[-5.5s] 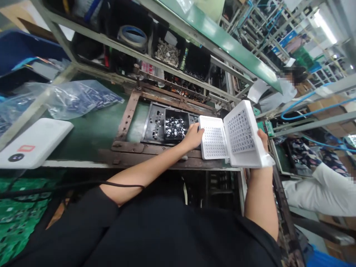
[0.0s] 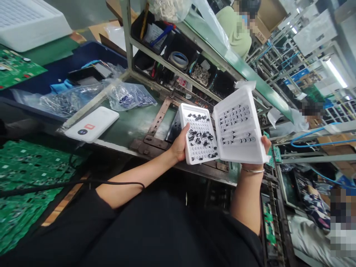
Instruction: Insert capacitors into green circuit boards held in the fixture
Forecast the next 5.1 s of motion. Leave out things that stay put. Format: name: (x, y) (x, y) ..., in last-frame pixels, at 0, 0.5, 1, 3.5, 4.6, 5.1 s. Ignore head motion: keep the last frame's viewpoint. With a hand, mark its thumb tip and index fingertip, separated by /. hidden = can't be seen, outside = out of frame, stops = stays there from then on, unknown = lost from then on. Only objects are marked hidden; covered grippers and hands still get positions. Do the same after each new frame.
white perforated sorting tray: (200, 134) (188, 124) (186, 133) (224, 142) (223, 140) (232, 147)
white perforated sorting tray with tape: (239, 126) (242, 137) (230, 150) (231, 166) stops
left hand: (189, 124)/(202, 126) (181, 112)/(188, 113) (178, 120)/(187, 121) (194, 130)/(205, 128) unknown
right hand: (263, 136)/(249, 130) (264, 147)/(249, 132) (245, 154)/(231, 149) (244, 140)/(246, 136) (239, 138)/(242, 131) (254, 152)/(258, 145)

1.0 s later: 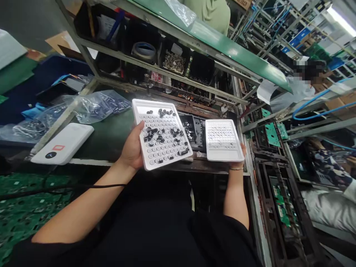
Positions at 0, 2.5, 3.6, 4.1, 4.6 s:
white perforated sorting tray: (162, 133) (207, 135) (199, 134) (214, 139) (187, 134)
white perforated sorting tray with tape: (223, 140) (215, 162) stops
left hand: (147, 121)/(161, 119) (174, 127)/(187, 122) unknown
right hand: (239, 141)/(225, 138) (224, 129)/(228, 122) (214, 128)/(218, 118) (238, 141)/(243, 131) unknown

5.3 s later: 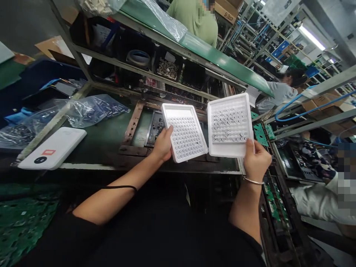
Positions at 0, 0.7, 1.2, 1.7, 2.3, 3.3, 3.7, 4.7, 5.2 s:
white perforated sorting tray: (185, 133) (182, 129) (185, 133) (184, 140) (183, 134) (175, 138) (174, 136) (185, 140) (170, 133)
white perforated sorting tray with tape: (230, 125) (186, 124) (188, 131) (184, 138) (185, 131) (178, 135) (178, 132) (183, 137) (170, 129)
right hand: (249, 140)/(246, 142) (181, 149)/(185, 135) unknown

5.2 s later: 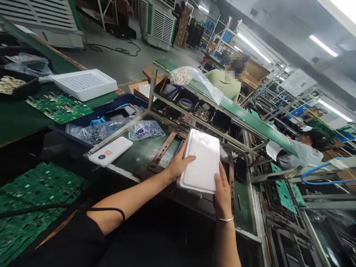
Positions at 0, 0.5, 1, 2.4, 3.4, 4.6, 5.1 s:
white perforated sorting tray: (199, 163) (198, 165) (195, 158) (199, 165) (189, 159) (223, 175) (225, 173)
white perforated sorting tray with tape: (202, 160) (203, 164) (199, 156) (204, 163) (235, 183) (234, 199) (234, 199)
left hand: (196, 156)/(187, 140) (195, 159)/(186, 144) (191, 153)/(182, 139) (188, 155)/(206, 159) (174, 147)/(191, 147) (188, 150)/(198, 147) unknown
right hand: (219, 174)/(219, 164) (201, 158)/(200, 152) (208, 179)/(204, 178) (193, 184)/(216, 164) (251, 193)/(239, 191) (256, 181)/(247, 177) (257, 179)/(249, 175)

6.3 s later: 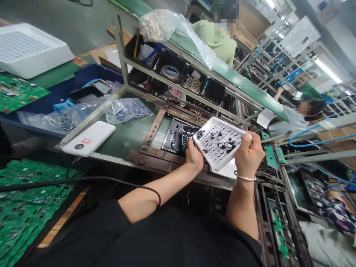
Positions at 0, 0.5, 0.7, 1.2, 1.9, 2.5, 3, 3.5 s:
white perforated sorting tray: (220, 143) (218, 142) (219, 142) (217, 142) (219, 144) hidden hidden (235, 160)
left hand: (191, 138)/(198, 134) (189, 138)/(197, 134) (187, 138)/(194, 134) (185, 137)/(193, 140) (185, 133)/(195, 138) (179, 131)/(175, 130) (179, 130)/(178, 128) (192, 132)/(194, 130)
right hand: (248, 135)/(243, 135) (242, 132)/(239, 130) (241, 132)/(239, 130) (240, 133)/(239, 130) (238, 137)/(239, 132) unknown

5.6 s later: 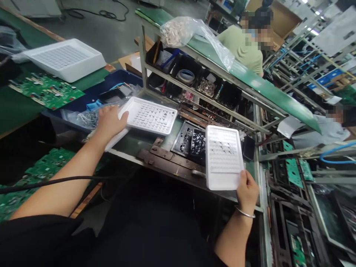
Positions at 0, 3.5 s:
white perforated sorting tray with tape: (224, 157) (233, 167)
left hand: (130, 111)/(125, 110) (221, 140)/(227, 144)
right hand: (243, 171)/(241, 169) (251, 160)/(233, 146)

